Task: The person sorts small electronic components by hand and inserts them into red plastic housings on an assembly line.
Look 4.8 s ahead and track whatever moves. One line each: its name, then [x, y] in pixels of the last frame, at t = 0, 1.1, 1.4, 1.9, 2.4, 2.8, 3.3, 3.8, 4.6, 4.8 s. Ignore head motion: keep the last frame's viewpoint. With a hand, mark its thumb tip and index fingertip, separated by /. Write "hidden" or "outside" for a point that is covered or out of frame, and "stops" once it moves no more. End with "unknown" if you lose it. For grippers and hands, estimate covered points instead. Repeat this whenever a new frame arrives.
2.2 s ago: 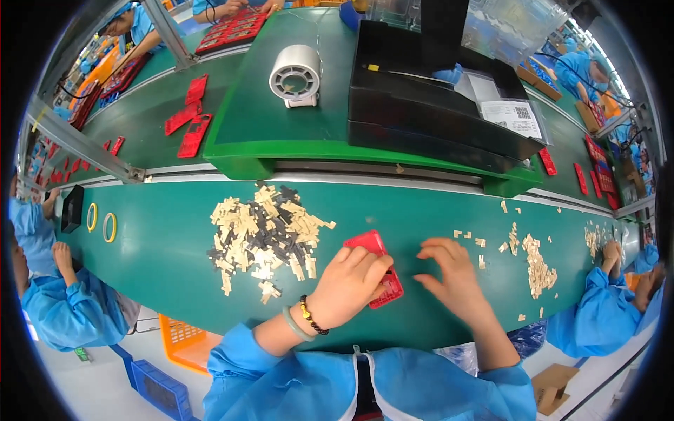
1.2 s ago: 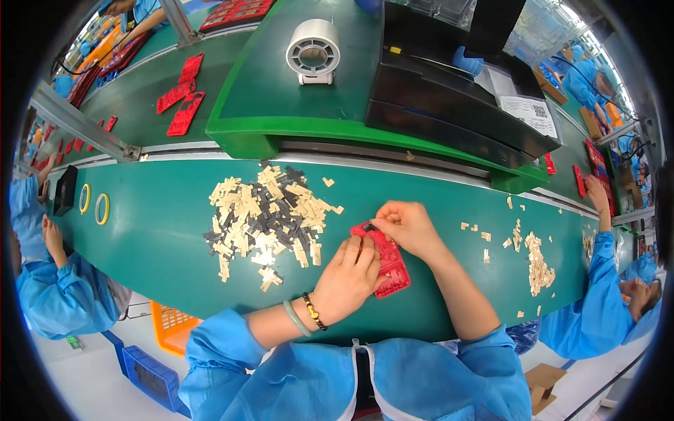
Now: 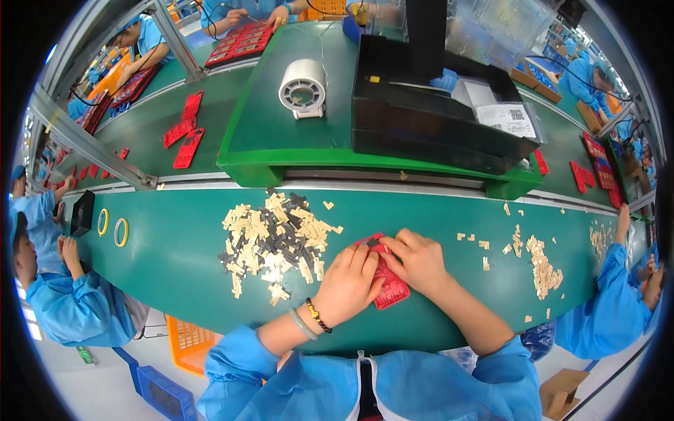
red plastic housing: hidden hidden [417, 185] [388, 251] hidden hidden hidden hidden hidden hidden
red plastic housing: [540, 162] [540, 162] [540, 162] [540, 162] [540, 162] [535, 178] [529, 194] [403, 273] [409, 273] [409, 273]
small black adhesive piece: hidden hidden hidden [305, 243] [314, 235] [320, 229] [329, 221] [378, 244] [378, 260] [389, 285]
left hand: [380, 280]/[375, 255] [292, 228]/[284, 221] [289, 230]/[280, 230] [305, 228]/[306, 226] [297, 221]/[308, 223] [323, 225]/[319, 204] [330, 229]/[333, 224] [372, 248]/[372, 251] [373, 265]/[374, 258] [379, 286]/[381, 281]
right hand: [386, 254]/[387, 242] [404, 168]/[412, 149] [419, 204]/[422, 194] [379, 264]/[380, 241] [421, 197]/[417, 185] [533, 198]/[531, 184] [529, 212]/[530, 200] [413, 307]/[408, 299] [383, 255]/[376, 253] [407, 245]/[404, 246]

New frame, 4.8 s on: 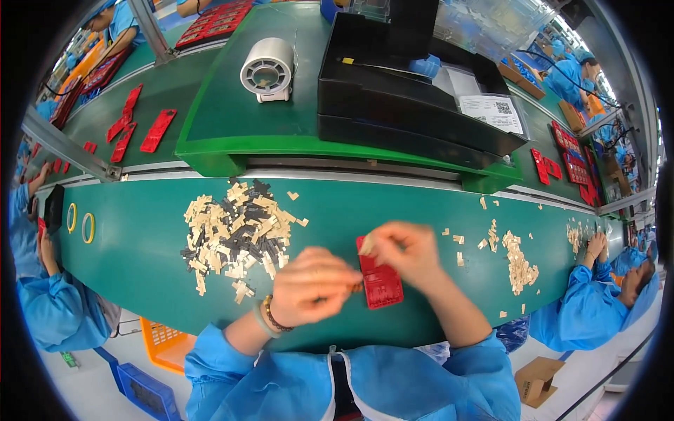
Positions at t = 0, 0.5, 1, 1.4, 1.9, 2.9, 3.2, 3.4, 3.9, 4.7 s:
red plastic housing: [380, 274] [380, 274] [380, 274] [402, 168] hidden hidden hidden hidden hidden hidden
red plastic housing: [540, 166] [540, 166] [540, 166] [540, 166] [540, 164] [367, 271] stops
small black adhesive piece: [357, 284] [358, 282] [334, 251] hidden hidden hidden [351, 252] [363, 232] [360, 236] [356, 236]
left hand: [347, 285]/[349, 280] [349, 286]/[354, 279] [330, 259]/[330, 249] [330, 259]/[333, 259] [323, 247]/[331, 244] [339, 269]/[348, 241] [336, 263]/[343, 234] [352, 275]/[357, 251] [363, 284]/[360, 263] [364, 281]/[361, 261]
right hand: [376, 240]/[373, 241] [361, 290]/[368, 278] [402, 268]/[398, 237] [390, 188]/[385, 166] [536, 181]/[537, 174] [370, 269]/[373, 261] [363, 255]/[371, 246] [370, 230]/[375, 230] [365, 233]/[368, 235] [372, 250]/[370, 238]

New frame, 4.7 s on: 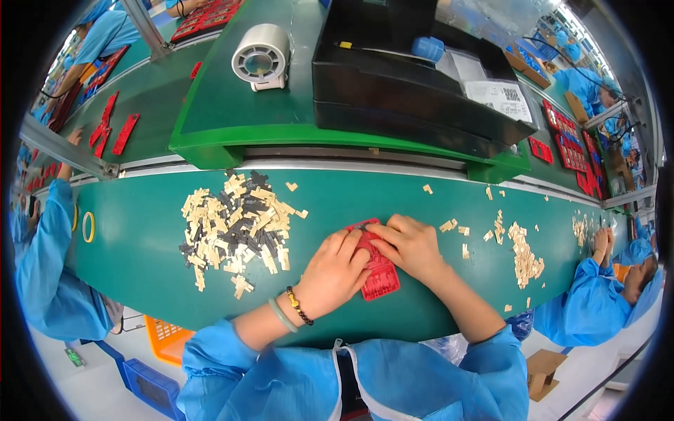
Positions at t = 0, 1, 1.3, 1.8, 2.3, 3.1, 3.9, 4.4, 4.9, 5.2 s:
red plastic housing: [375, 262] [374, 255] [426, 170] hidden hidden hidden hidden hidden hidden hidden
left hand: [368, 273]/[365, 253] [367, 247]/[366, 217] [255, 269]/[219, 225] [200, 235]/[202, 222] [197, 231]/[193, 216] [303, 255]/[314, 237] [352, 252]/[360, 246] [329, 282]/[342, 262] [326, 284]/[334, 273] [335, 282]/[340, 272]
right hand: [376, 241]/[374, 230] [379, 296]/[378, 280] [426, 191]/[432, 187] [441, 220]/[453, 192] [516, 191]/[521, 177] [495, 237]/[504, 215] [539, 195]/[543, 191] [532, 220]/[539, 209] [538, 199]/[537, 195] [539, 211]/[539, 210]

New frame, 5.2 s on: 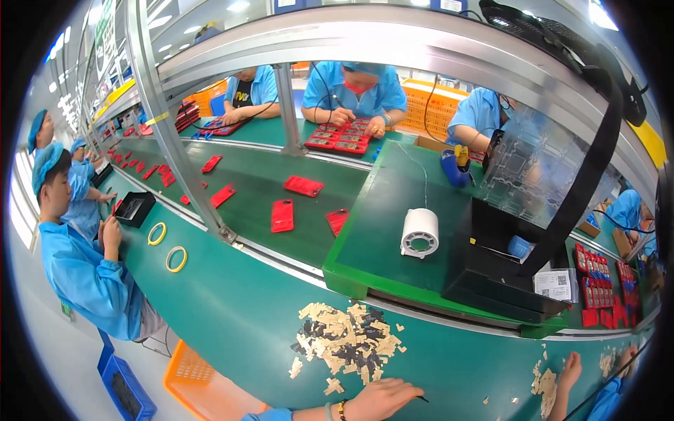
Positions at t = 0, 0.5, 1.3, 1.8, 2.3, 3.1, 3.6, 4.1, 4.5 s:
red housing with black patch: hidden hidden [600, 317] [600, 317] [595, 325] [581, 345] [464, 378] stops
small black adhesive piece: [423, 398] [425, 405] hidden hidden hidden [431, 375] [425, 370] [428, 366] [434, 369]
left hand: [417, 398]/[424, 392] [416, 405]/[424, 399] [442, 401]/[444, 400] [452, 405]/[448, 403] [436, 396]/[436, 394] [419, 378]/[428, 368] [414, 375]/[420, 374] [421, 373]/[421, 374] [423, 374]/[425, 374]
right hand: [572, 355]/[572, 355] [572, 356]/[571, 359] [585, 338]/[593, 328] [592, 321]/[597, 320] [593, 329]/[600, 329] [580, 368]/[584, 356] outside [449, 420]/[444, 404] [441, 383]/[449, 370]

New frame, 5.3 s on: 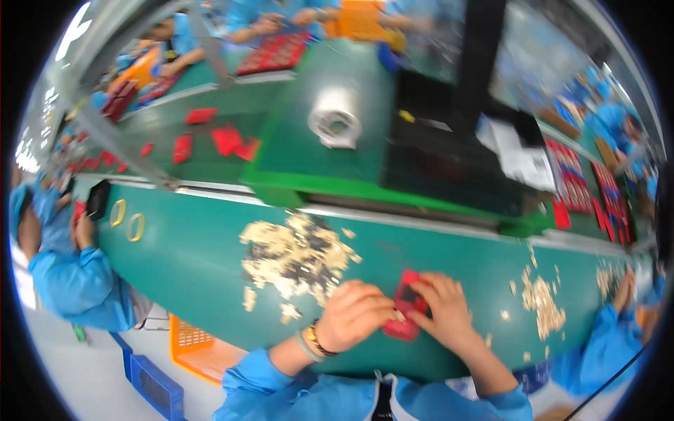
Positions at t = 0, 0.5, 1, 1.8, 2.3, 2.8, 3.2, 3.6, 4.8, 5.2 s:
small black adhesive piece: [398, 315] hidden hidden [409, 279] [401, 277] [409, 280] [415, 283] hidden hidden hidden
left hand: [388, 314]/[392, 309] [392, 315]/[395, 307] [392, 318]/[393, 311] [406, 323]/[411, 296] [407, 322]/[410, 294] [411, 325]/[411, 291] [415, 323]/[411, 294] [410, 301]/[413, 278] [297, 267]/[295, 251] [279, 257]/[277, 245]
right hand: [412, 314]/[418, 286] [399, 315]/[407, 301] [422, 326]/[433, 319] [415, 274]/[415, 279] [408, 273]/[411, 276] [410, 278]/[416, 274] [418, 294]/[421, 282] [415, 336]/[420, 320] [405, 251]/[406, 224] [539, 274]/[539, 262]

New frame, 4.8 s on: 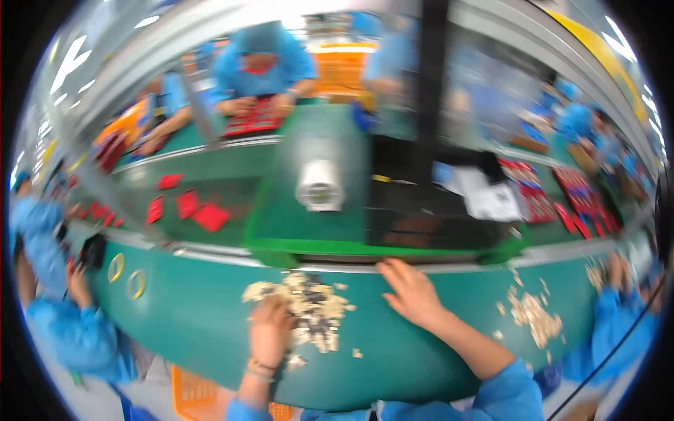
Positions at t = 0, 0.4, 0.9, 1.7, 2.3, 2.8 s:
left hand: [292, 321]/[288, 307] [274, 313]/[271, 303] [274, 317]/[271, 307] [253, 308]/[252, 309] [246, 313]/[242, 312] [264, 313]/[265, 313]
right hand: [389, 293]/[385, 269] [522, 285]/[520, 274] [509, 263]/[511, 249] [485, 314]/[497, 291] [550, 245]/[556, 231] [551, 229]/[559, 223]

